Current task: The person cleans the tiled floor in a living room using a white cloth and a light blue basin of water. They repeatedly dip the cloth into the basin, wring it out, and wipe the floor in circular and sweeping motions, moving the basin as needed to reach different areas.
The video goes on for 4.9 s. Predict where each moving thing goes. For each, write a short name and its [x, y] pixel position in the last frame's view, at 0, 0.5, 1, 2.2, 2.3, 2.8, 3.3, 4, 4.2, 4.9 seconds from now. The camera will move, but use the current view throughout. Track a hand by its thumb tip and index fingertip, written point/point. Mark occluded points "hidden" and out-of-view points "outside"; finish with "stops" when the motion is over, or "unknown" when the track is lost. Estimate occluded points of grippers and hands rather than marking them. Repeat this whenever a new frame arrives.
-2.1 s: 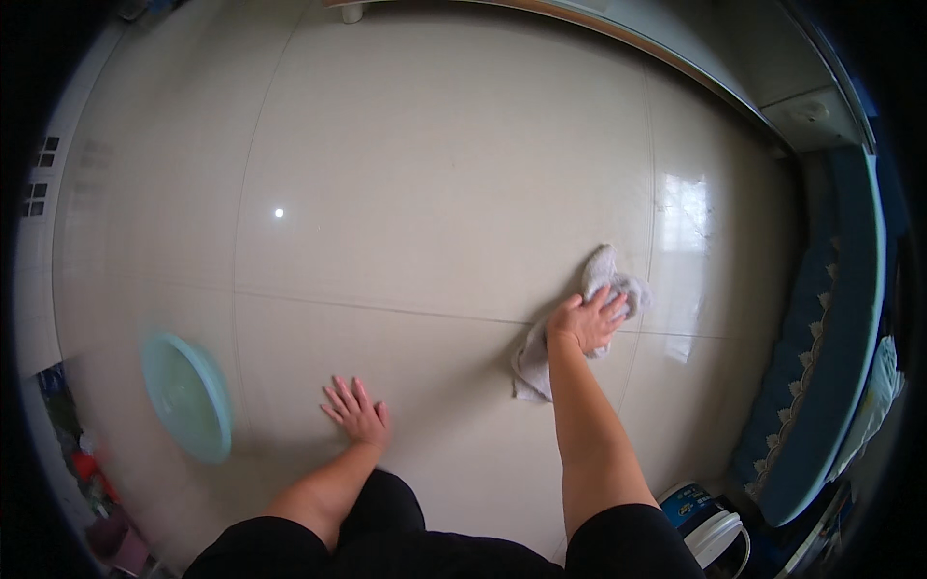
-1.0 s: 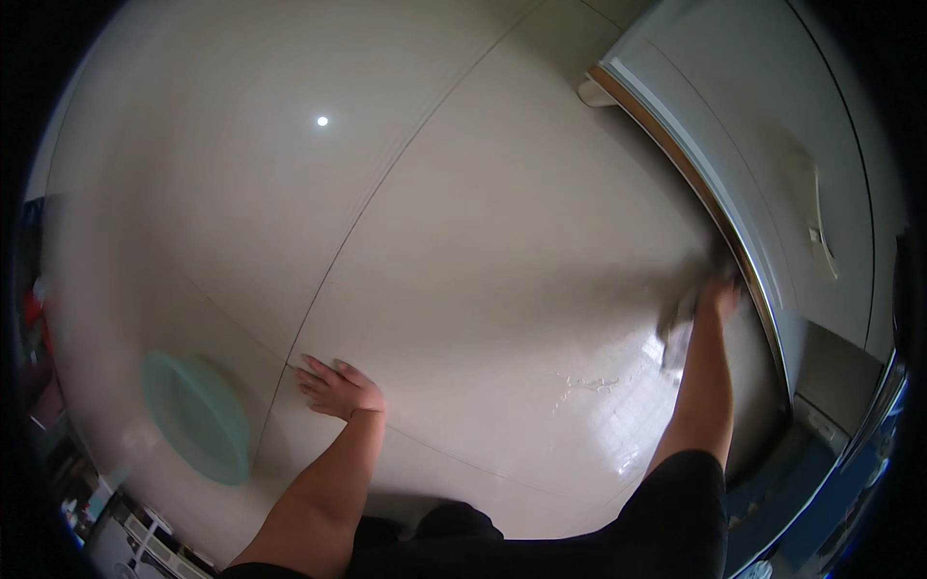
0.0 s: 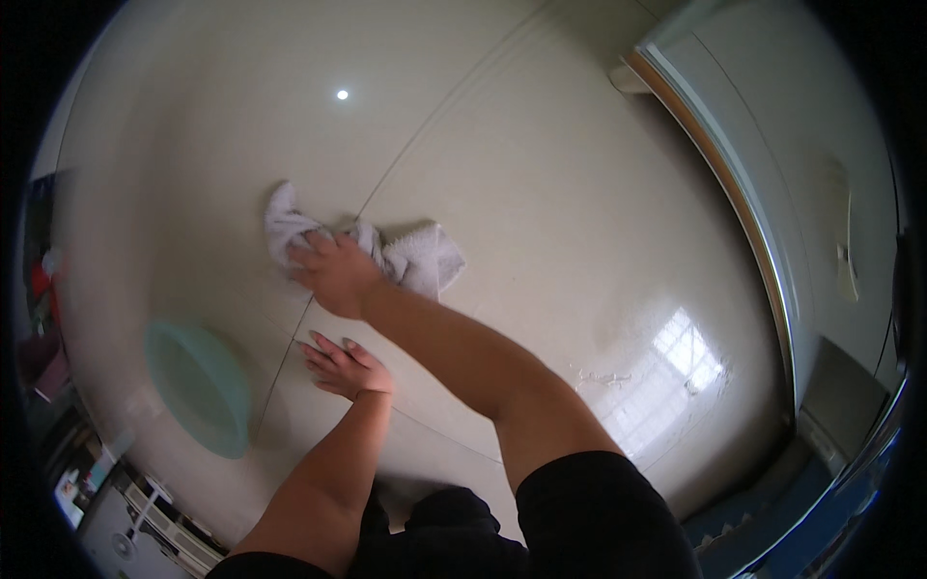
white cleaning cloth: [359, 252] [703, 322] [367, 320] [617, 453] [623, 405] [444, 278] [575, 499] [250, 325] [374, 361] [650, 419]
left hand: [348, 341]/[313, 335] [349, 338]/[313, 333] [346, 330]/[310, 328] [346, 335]/[310, 330] [348, 333]/[311, 329] [352, 336]/[321, 314] [334, 396]/[314, 369] [341, 396]/[320, 370] [339, 399]/[318, 371] [328, 396]/[309, 370]
right hand: [327, 281]/[304, 262] [701, 308]/[720, 302] [374, 317]/[374, 277] [617, 448]/[634, 444] [602, 405]/[625, 394] [443, 295]/[443, 270] [589, 492]/[597, 497] [261, 319]/[264, 279] [397, 381]/[407, 340] [645, 425]/[664, 419]

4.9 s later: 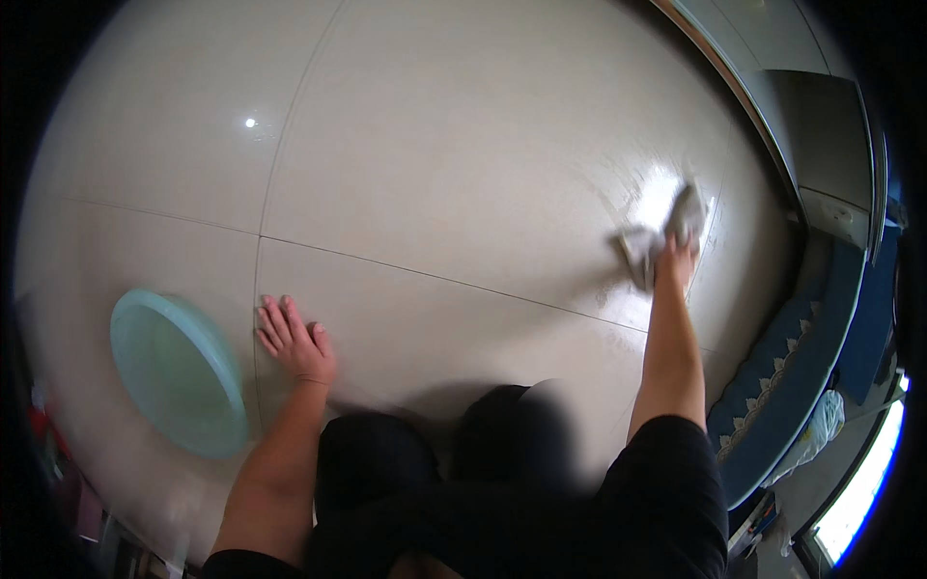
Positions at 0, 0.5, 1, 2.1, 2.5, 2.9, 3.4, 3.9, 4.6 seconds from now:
white cleaning cloth: [666, 236] [607, 330] [387, 237] [415, 285] [421, 294] [420, 296] [363, 300] [593, 363] [496, 386]
left hand: [318, 323]/[286, 297] [315, 321]/[283, 295] [313, 318]/[283, 292] [345, 323]/[315, 292] [338, 418]/[326, 391] [334, 424]/[319, 396] [328, 404]/[311, 375] [304, 398]/[290, 377] [310, 399]/[295, 376]
right hand: [665, 242]/[680, 231] [601, 324]/[630, 319] [387, 231]/[377, 209] [408, 317]/[408, 279] [412, 327]/[410, 285] [407, 331]/[397, 291] [340, 321]/[335, 286] [584, 364]/[608, 353] [481, 391]/[499, 375]

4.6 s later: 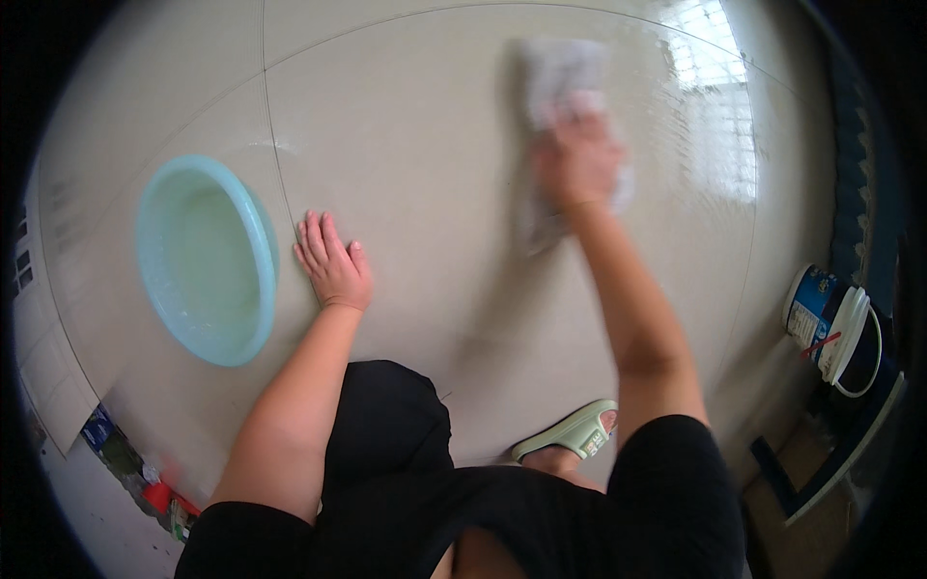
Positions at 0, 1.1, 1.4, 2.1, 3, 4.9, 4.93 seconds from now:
white cleaning cloth: [568, 138] [343, 150] [391, 272] [401, 269] [381, 320] [719, 363] [712, 374]
left hand: [356, 244]/[327, 214] [321, 324]/[304, 307] [322, 318]/[303, 301] [331, 333]/[318, 311] [306, 308]/[279, 290] [359, 359]/[329, 347] [359, 358]/[330, 346]
right hand: [556, 155]/[561, 118] [338, 168]/[315, 140] [387, 294]/[349, 275] [396, 293]/[353, 278] [385, 339]/[356, 322] [709, 363]/[726, 348] [706, 371]/[722, 358]

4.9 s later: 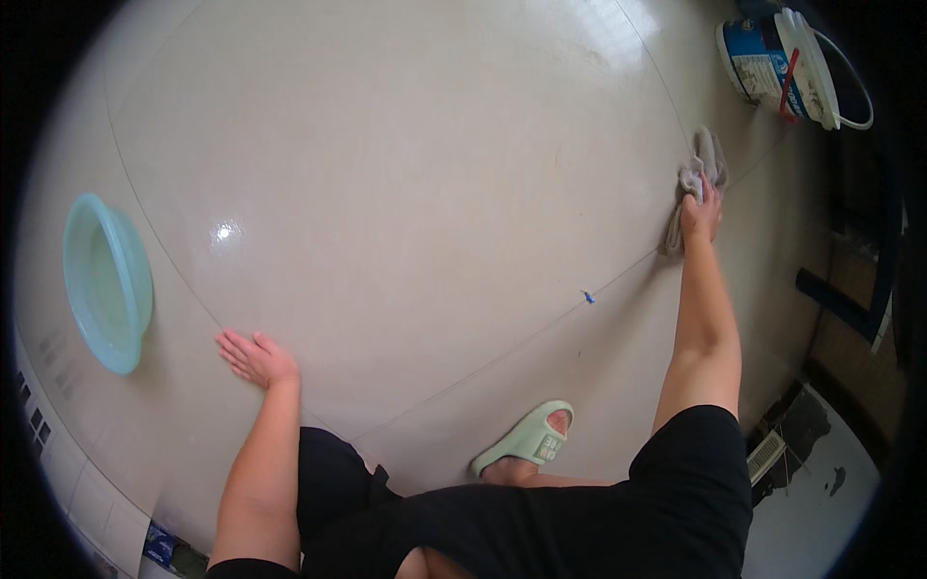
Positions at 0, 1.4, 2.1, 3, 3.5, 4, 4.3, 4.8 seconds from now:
white cleaning cloth: [695, 188] [645, 268] [493, 301] [506, 280] [344, 326] [303, 462] [554, 468] [649, 393]
right hand: [685, 187]/[694, 163] [619, 313]/[626, 278] [484, 367]/[464, 330] [501, 340]/[481, 304] [346, 362]/[329, 334] [297, 450]/[293, 438] [578, 460]/[541, 443] [653, 411]/[656, 402]

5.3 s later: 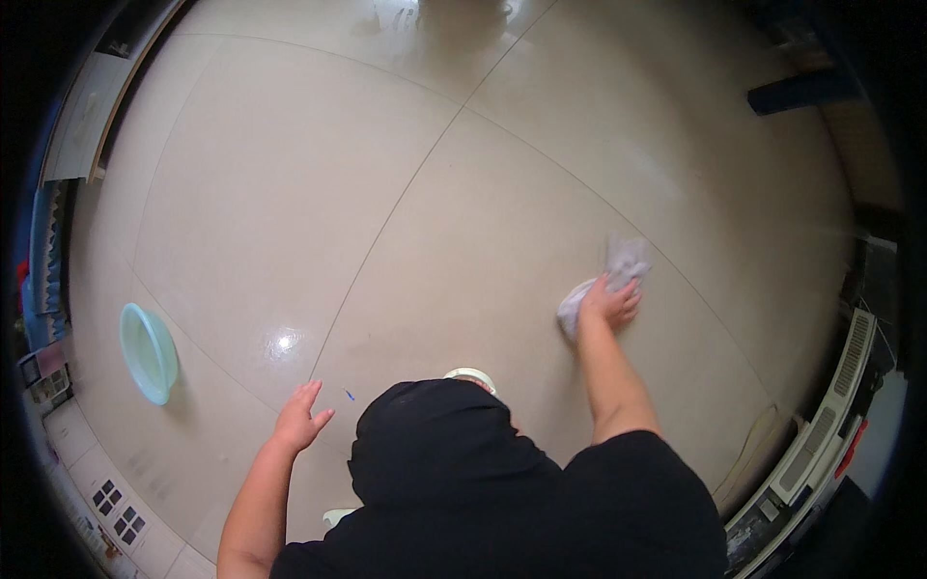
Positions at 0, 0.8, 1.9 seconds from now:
white cleaning cloth: [605, 284] [470, 158] [299, 437]
left hand: [325, 419]/[312, 386] [335, 436]/[322, 416] [295, 518]/[288, 508]
right hand: [602, 283]/[636, 287] [477, 175]/[469, 135] [313, 460]/[286, 429]

